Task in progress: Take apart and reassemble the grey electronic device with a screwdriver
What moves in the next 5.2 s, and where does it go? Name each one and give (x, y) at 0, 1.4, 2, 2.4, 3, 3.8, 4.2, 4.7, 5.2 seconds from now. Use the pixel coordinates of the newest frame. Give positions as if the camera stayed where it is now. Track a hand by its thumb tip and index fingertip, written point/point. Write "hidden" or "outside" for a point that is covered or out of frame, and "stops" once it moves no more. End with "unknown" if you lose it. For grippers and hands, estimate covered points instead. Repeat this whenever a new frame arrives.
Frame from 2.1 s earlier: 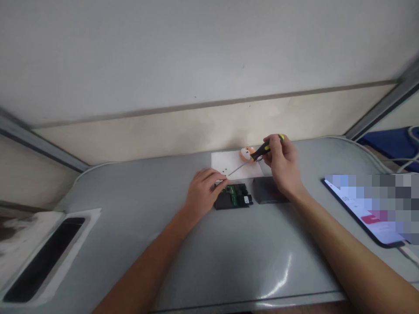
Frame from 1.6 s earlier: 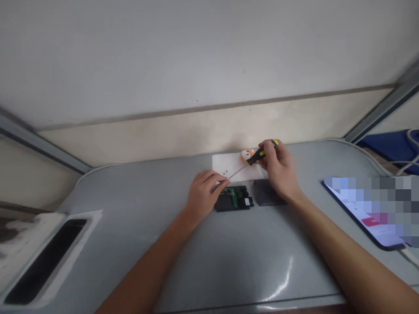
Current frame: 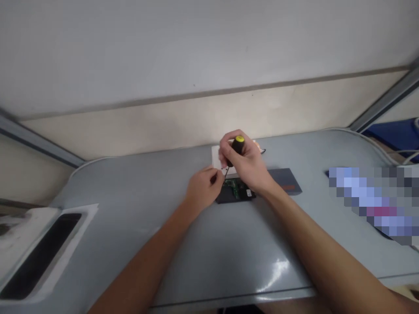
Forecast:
black and yellow screwdriver: (234, 153) (244, 156) (242, 155) (245, 155) (265, 169) (265, 192) (273, 151) (256, 153) (258, 151)
grey device body with circuit board: (234, 191) (233, 191) (233, 191) (234, 190) (232, 190) (239, 190) (248, 192) (245, 185) (241, 182)
grey device cover: (282, 182) (282, 182) (282, 182) (282, 182) (269, 184) (253, 191) (251, 188) (246, 181) (241, 175)
left hand: (219, 172)/(218, 185) (220, 173)/(216, 186) (219, 172)/(215, 185) (219, 173)/(216, 185) (223, 208)/(227, 178) (236, 207)/(238, 177) (240, 209)/(240, 179) (235, 189)/(233, 183) (231, 179)/(231, 177)
right hand: (222, 142)/(222, 145) (231, 140)/(248, 150) (246, 129)/(238, 147) (236, 135)/(249, 145) (264, 192)/(253, 172) (266, 202)/(247, 188) (263, 149)/(252, 148) (273, 137)/(260, 150) (277, 134)/(265, 147)

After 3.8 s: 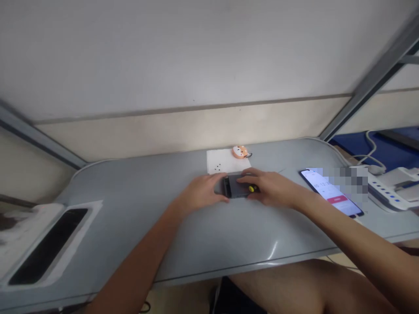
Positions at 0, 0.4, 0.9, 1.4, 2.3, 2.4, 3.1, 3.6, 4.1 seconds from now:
black and yellow screwdriver: (251, 188) (254, 152) (244, 156) (246, 154) (244, 160) (245, 160) (238, 159) (255, 156) (253, 160)
grey device body with circuit board: (230, 187) (238, 188) (235, 182) (231, 179) (232, 178) (232, 177) (237, 188) (224, 183) (226, 183)
grey device cover: (241, 186) (240, 184) (235, 178) (231, 172) (232, 171) (233, 171) (238, 180) (224, 176) (224, 179)
left hand: (227, 201)/(229, 176) (231, 202)/(231, 177) (226, 184)/(225, 181) (223, 175)/(224, 176) (222, 179)/(221, 176) (221, 179)/(220, 178) (225, 190)/(227, 189) (218, 182)/(223, 177) (226, 181)/(227, 180)
right hand: (252, 195)/(236, 184) (247, 150)/(239, 150) (256, 142)/(248, 154) (259, 140)/(251, 151) (253, 142)/(248, 154) (253, 141)/(248, 154) (247, 145)/(242, 156) (264, 138)/(261, 149) (259, 142)/(256, 152)

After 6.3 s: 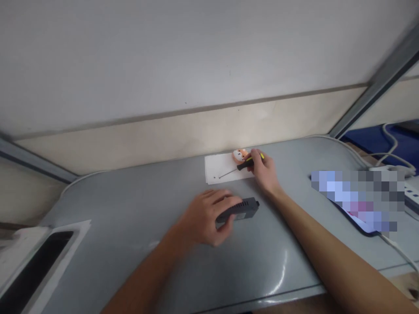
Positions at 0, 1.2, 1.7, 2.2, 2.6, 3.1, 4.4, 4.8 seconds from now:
black and yellow screwdriver: (243, 166) (255, 158) (253, 163) (250, 166) (250, 166) (251, 162) (260, 160) (257, 164)
grey device body with circuit board: (239, 211) (236, 198) (235, 191) (235, 191) (235, 191) (235, 190) (223, 192) (226, 192)
grey device cover: (239, 205) (237, 204) (235, 193) (235, 192) (235, 192) (235, 192) (224, 192) (227, 193)
left hand: (231, 216)/(244, 204) (229, 216)/(232, 188) (221, 182)/(219, 199) (212, 179)/(219, 182) (212, 189)/(221, 189) (208, 190)/(221, 189) (216, 194)/(221, 186) (227, 193)/(231, 182)
right hand: (253, 148)/(246, 160) (269, 141)/(260, 153) (265, 146)/(260, 155) (259, 150)/(253, 160) (260, 150)/(254, 159) (264, 146)/(257, 156) (269, 147)/(266, 153) (265, 149)/(262, 156)

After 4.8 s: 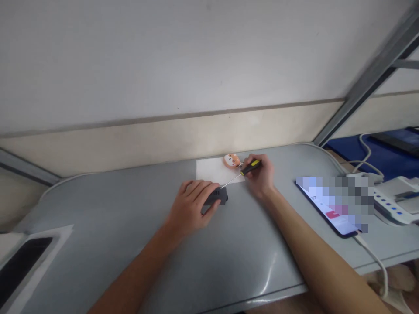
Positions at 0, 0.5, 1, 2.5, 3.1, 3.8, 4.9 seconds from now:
black and yellow screwdriver: (246, 170) (247, 170) (250, 167) (250, 195) (234, 212) (247, 188) (247, 181)
grey device body with circuit board: (215, 197) (217, 198) (212, 197) (225, 202) stops
grey device cover: (216, 198) (218, 199) (213, 199) (225, 199) stops
left hand: (216, 198)/(220, 188) (217, 197)/(222, 189) (211, 201)/(216, 189) (218, 193)/(220, 193) (215, 192)/(221, 191) (214, 201)/(220, 201) (223, 203)/(222, 205)
right hand: (254, 156)/(251, 162) (254, 156)/(250, 162) (259, 155)/(258, 159) (242, 180)/(252, 200) (231, 199)/(233, 219) (252, 163)/(248, 182) (257, 160)/(249, 173)

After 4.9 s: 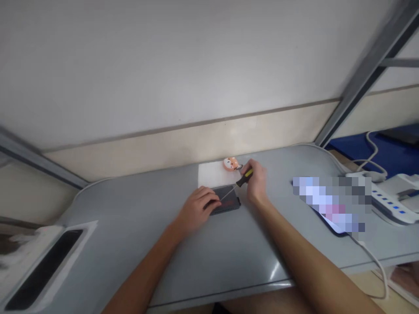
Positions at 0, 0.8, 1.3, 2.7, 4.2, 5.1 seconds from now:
black and yellow screwdriver: (242, 181) (253, 173) (255, 173) (237, 181) (238, 171) (250, 187)
grey device body with circuit board: (224, 201) (222, 201) (224, 201) (210, 217) (228, 217) (231, 207)
grey device cover: (224, 199) (222, 199) (224, 199) (210, 214) (228, 214) (230, 204)
left hand: (220, 202)/(220, 204) (205, 177)/(208, 178) (218, 208)/(221, 198) (213, 195)/(217, 197) (210, 182)/(212, 181) (231, 220)/(231, 199)
right hand: (251, 161)/(244, 174) (266, 158)/(259, 166) (269, 157)/(261, 165) (245, 158)/(239, 174) (252, 154)/(243, 167) (247, 166)/(250, 180)

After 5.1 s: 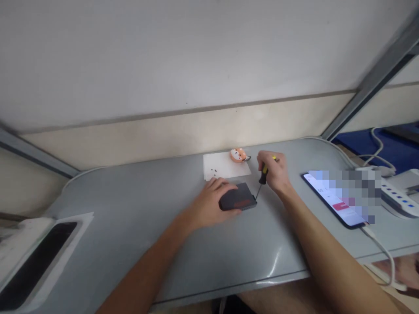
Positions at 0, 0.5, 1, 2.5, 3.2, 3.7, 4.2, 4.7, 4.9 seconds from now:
black and yellow screwdriver: (263, 178) (258, 177) (237, 184) (250, 179) (242, 171) (243, 173) (246, 173) (246, 171) (244, 170)
grey device cover: (237, 196) (237, 196) (237, 197) (256, 193) stops
left hand: (240, 212)/(240, 191) (240, 216)/(239, 186) (233, 222)/(236, 182) (234, 206)/(232, 198) stops
right hand: (260, 156)/(263, 171) (270, 151)/(263, 169) (242, 160)/(240, 179) (257, 156)/(253, 174) (250, 150)/(242, 156) (254, 146)/(250, 157) (259, 141)/(252, 156) (257, 142)/(251, 157) (258, 143)/(245, 156)

